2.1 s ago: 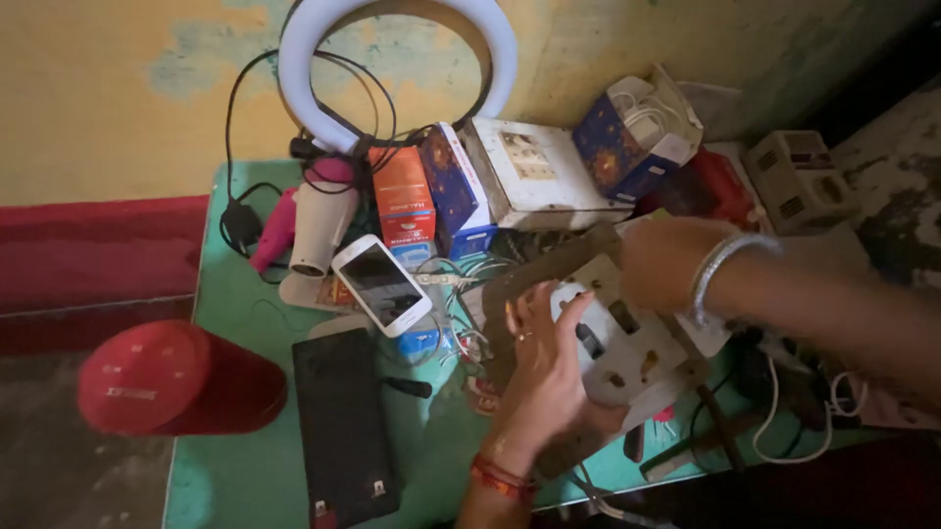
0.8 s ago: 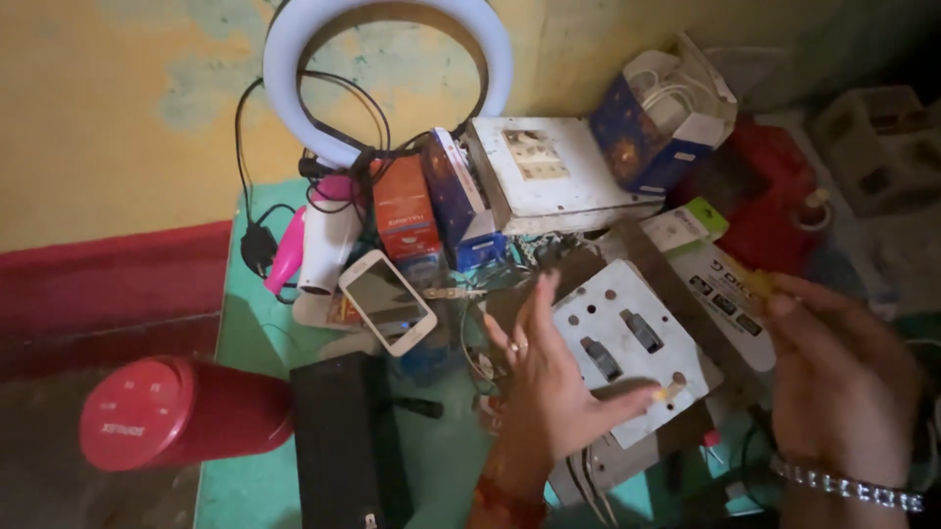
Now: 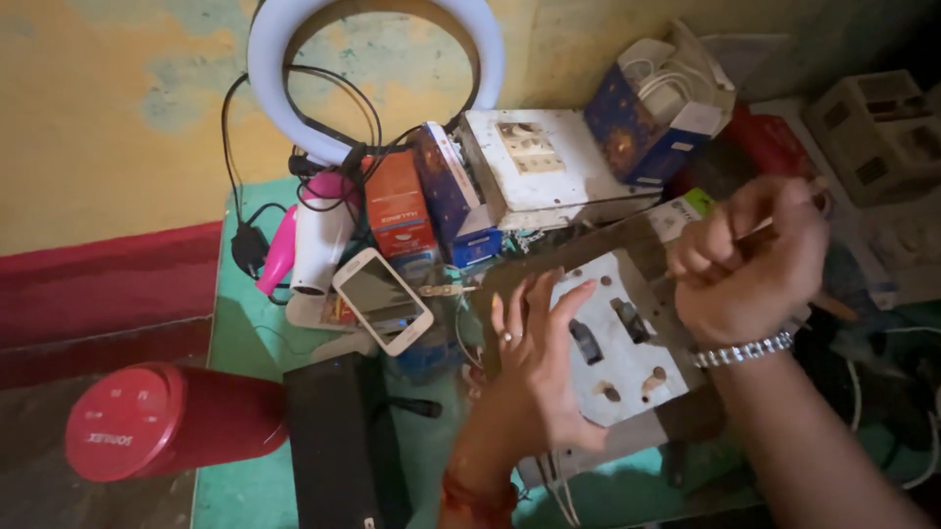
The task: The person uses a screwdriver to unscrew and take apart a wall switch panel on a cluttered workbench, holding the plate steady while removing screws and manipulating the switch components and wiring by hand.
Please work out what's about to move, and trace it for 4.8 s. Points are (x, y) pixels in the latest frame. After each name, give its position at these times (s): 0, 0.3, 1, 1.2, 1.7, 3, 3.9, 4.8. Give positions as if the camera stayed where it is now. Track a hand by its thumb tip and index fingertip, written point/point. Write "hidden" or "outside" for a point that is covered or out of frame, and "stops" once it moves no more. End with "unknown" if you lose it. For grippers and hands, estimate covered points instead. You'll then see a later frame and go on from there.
yellow-handled screwdriver: (743, 241) (699, 242) (704, 264) (676, 276) hidden (659, 254) (652, 275) (613, 279)
left hand: (627, 433)/(583, 283) (616, 437)/(582, 280) (605, 437)/(581, 281) (605, 431)/(578, 281) (616, 432)/(584, 284) (604, 437)/(581, 285) stops
right hand: (806, 187)/(747, 236) (776, 178)/(733, 217) (752, 227)/(709, 267) (691, 246)/(668, 262) (673, 189)/(668, 205) (785, 202)/(754, 221) (782, 259)/(738, 270) (686, 235)/(658, 264)

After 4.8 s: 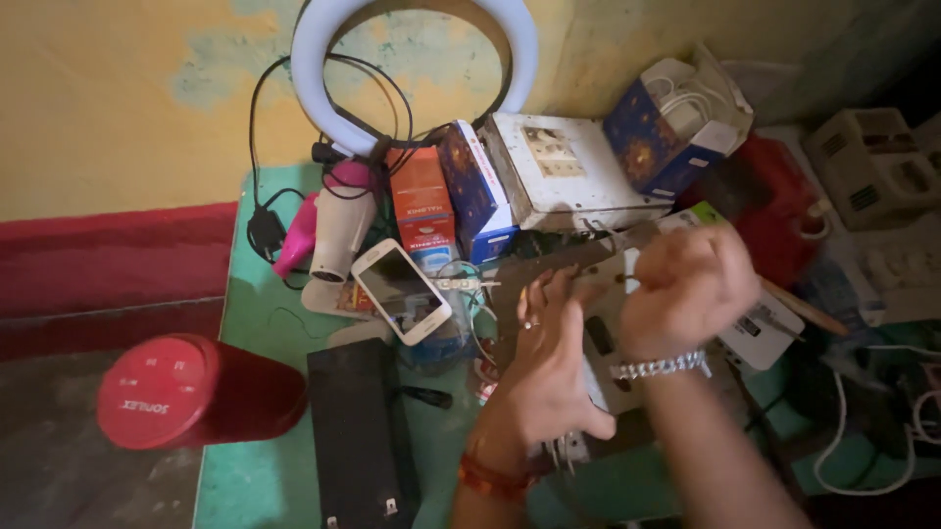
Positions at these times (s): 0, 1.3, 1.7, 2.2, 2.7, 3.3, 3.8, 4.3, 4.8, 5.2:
yellow-handled screwdriver: (638, 279) hidden (799, 492) (814, 490) (836, 359) (738, 314) (716, 308) (718, 311) (700, 287) (696, 286)
white switch panel on wooden base: (620, 331) (619, 329) (620, 331) (627, 334) (628, 339) (622, 337) (619, 335) (619, 337) (619, 335) (633, 347)
left hand: (613, 424)/(592, 286) (616, 419)/(597, 283) (617, 417)/(598, 286) (615, 422)/(589, 278) (624, 429)/(594, 284) (620, 426)/(595, 284) (617, 425)/(593, 285) (619, 426)/(594, 285) (618, 420)/(595, 282) (633, 371)/(588, 248)

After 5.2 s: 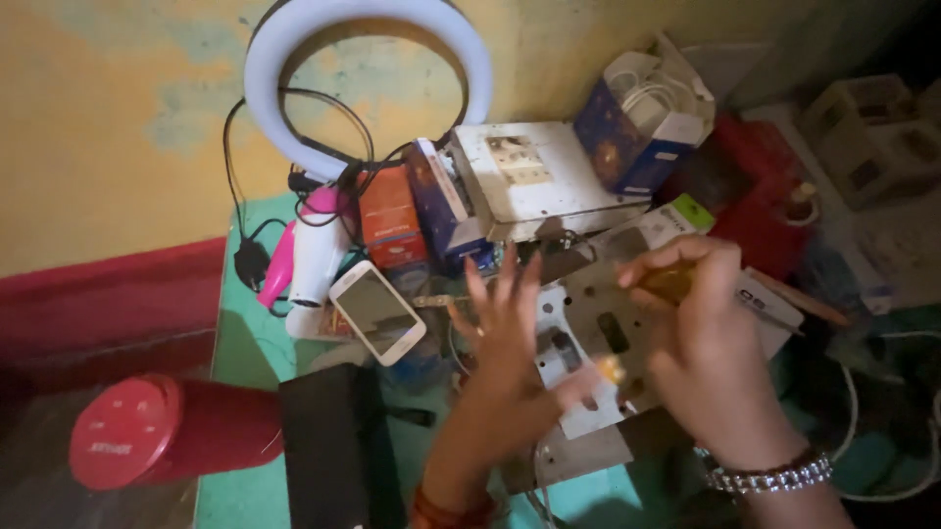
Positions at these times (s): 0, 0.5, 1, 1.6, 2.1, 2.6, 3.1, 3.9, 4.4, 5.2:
yellow-handled screwdriver: (662, 281) hidden hidden hidden hidden (695, 241) (689, 266) (689, 271) (663, 238) (601, 254)
left hand: (602, 376)/(539, 250) (635, 296)/(692, 235) (661, 286)/(685, 260) (656, 264)/(675, 226) (585, 260)/(612, 238) (622, 413)/(487, 291) (617, 441)/(526, 292) (593, 429)/(539, 284) (597, 430)/(536, 281) (591, 426)/(532, 279)
right hand: (661, 303)/(668, 255) (640, 296)/(656, 245) (641, 291)/(631, 243) (696, 273)/(698, 192) (620, 273)/(608, 208) (662, 256)/(678, 233) (673, 275)/(688, 248) (669, 282)/(677, 250) (638, 255)/(640, 234) (619, 268)/(580, 272)

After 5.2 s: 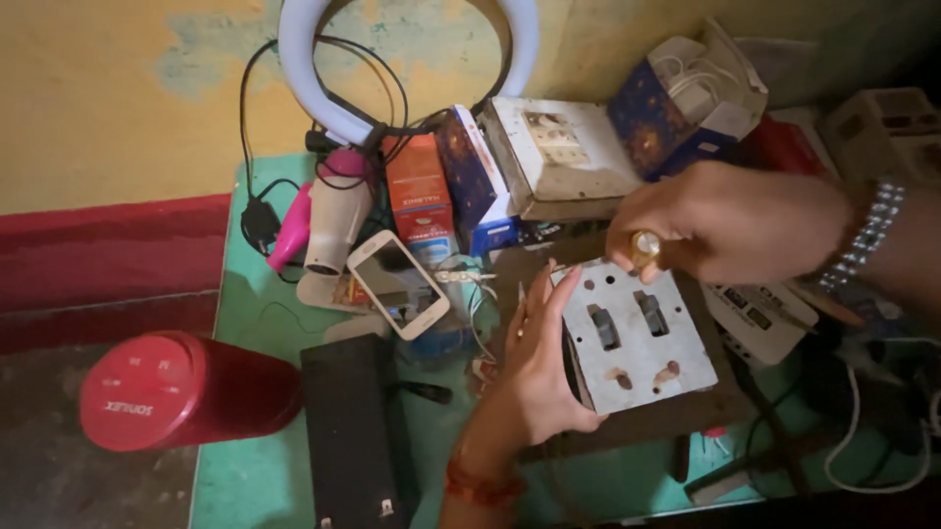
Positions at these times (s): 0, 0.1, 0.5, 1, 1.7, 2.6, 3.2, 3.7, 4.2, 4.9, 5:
yellow-handled screwdriver: (644, 248) (632, 248) (683, 274) (665, 281) (673, 270) (692, 281) (691, 279) (690, 278) (679, 272) hidden hidden
left hand: (615, 418)/(570, 269) (611, 421)/(570, 271) (608, 429)/(572, 270) (599, 422)/(568, 271) (566, 365)/(572, 278) (565, 358)/(576, 280) (551, 359)/(584, 284) (619, 425)/(576, 275) (630, 425)/(564, 265) (596, 368)/(572, 271) (587, 365)/(577, 271)
right hand: (660, 263)/(621, 265) (651, 269)/(614, 267) (682, 295)/(672, 264) (696, 288)/(694, 267) (679, 282)/(691, 262) (673, 260)/(680, 307) (689, 284)/(693, 279) (678, 280)/(698, 304) (671, 275)/(684, 281) (667, 268)/(681, 280) (675, 282)/(693, 290)

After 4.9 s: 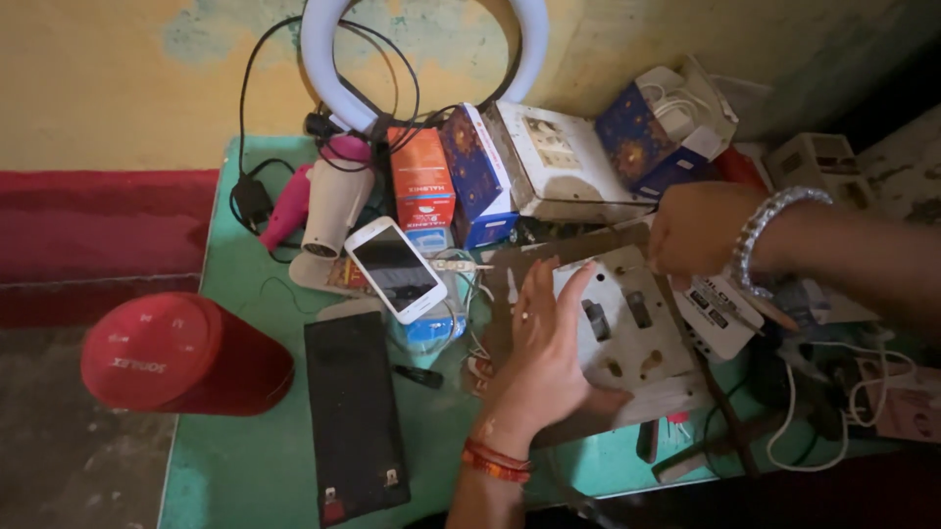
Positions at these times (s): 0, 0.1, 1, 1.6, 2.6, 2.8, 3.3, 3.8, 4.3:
yellow-handled screwdriver: hidden hidden hidden hidden hidden (671, 284) (689, 284) (683, 286) (703, 278)
left hand: (594, 357)/(585, 267) (586, 355)/(589, 267) (608, 380)/(598, 277) (626, 409)/(601, 274) (625, 419)/(604, 284) (601, 361)/(592, 280) (636, 401)/(597, 269) (633, 400)/(600, 269) (624, 402)/(600, 279)
right hand: (660, 270)/(670, 281) (666, 282)/(679, 291) (663, 266)/(682, 280) (686, 283)/(679, 281) (693, 292)/(687, 283) (681, 299)/(671, 293) (675, 295)/(679, 279) (659, 287)/(666, 312) (660, 282)/(677, 268)

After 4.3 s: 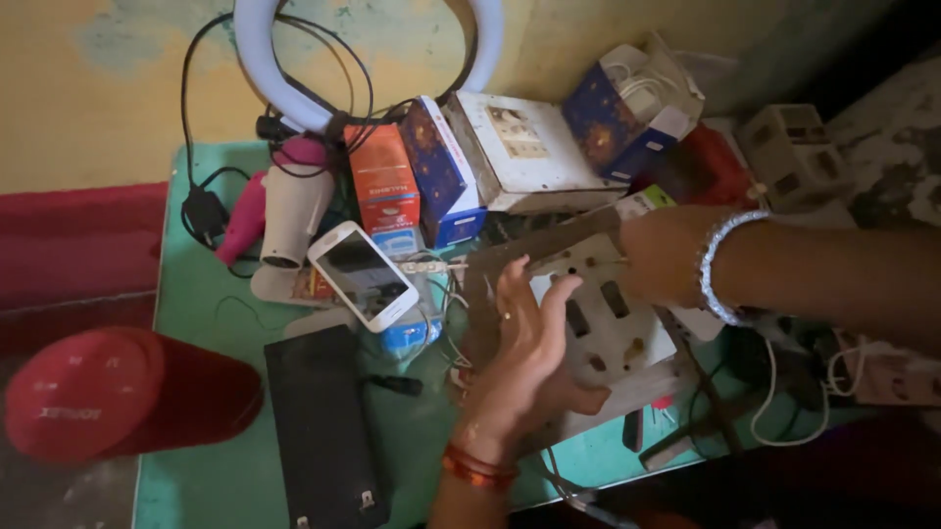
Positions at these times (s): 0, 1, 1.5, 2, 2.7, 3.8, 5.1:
yellow-handled screwdriver: (680, 266) (727, 246) (681, 347) (704, 359) (713, 349) (677, 318) (674, 287)
white switch panel on wooden base: (595, 312) (595, 320) (612, 317) (601, 313) (618, 321) (595, 271) (587, 228)
left hand: (604, 403)/(570, 277) (610, 407)/(556, 266) (628, 400)/(569, 244) (633, 390)/(588, 245) (638, 421)/(587, 253) (593, 343)/(562, 215) (544, 267)/(526, 218)
right hand: (636, 272)/(653, 256) (699, 257)/(706, 281) (658, 348)/(649, 332) (666, 358)/(663, 350) (690, 351)/(675, 344) (645, 327)/(663, 307) (665, 311)/(677, 255)

